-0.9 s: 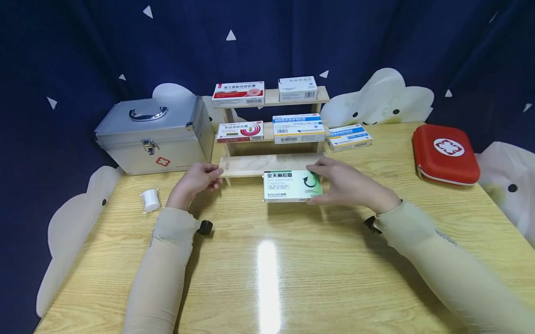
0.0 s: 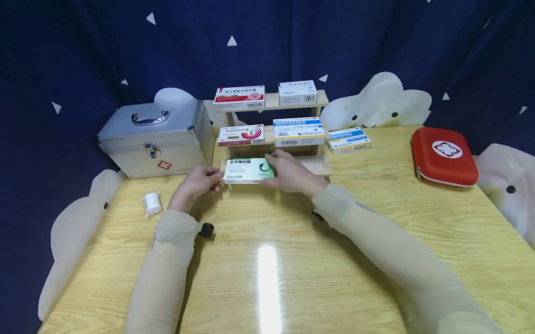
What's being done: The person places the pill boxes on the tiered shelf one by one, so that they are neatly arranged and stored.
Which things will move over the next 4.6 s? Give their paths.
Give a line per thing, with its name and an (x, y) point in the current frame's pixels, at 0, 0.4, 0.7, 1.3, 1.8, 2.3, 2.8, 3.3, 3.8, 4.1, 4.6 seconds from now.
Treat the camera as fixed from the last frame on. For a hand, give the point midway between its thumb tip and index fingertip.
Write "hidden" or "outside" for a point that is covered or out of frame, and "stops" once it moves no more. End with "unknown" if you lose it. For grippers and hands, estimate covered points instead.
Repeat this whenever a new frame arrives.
right hand: (266, 169) (264, 167) (264, 167) (264, 167) (303, 179) (362, 165) (377, 144) (369, 138) (360, 138) stops

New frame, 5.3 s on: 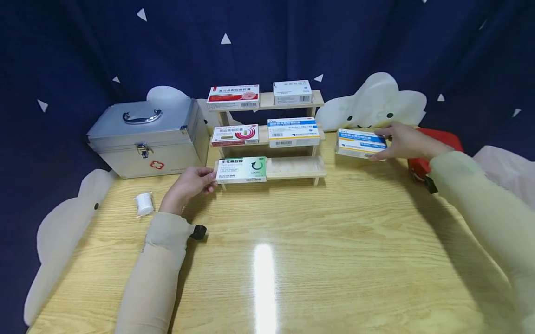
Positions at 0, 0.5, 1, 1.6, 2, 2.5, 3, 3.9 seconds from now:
blue, white and yellow pill box: (362, 144) (369, 160) (353, 181) (337, 191) (320, 190) (304, 176) (302, 167) (302, 166)
right hand: (373, 145) (382, 162) (367, 181) (352, 193) (336, 191) (319, 176) (316, 168) (315, 166)

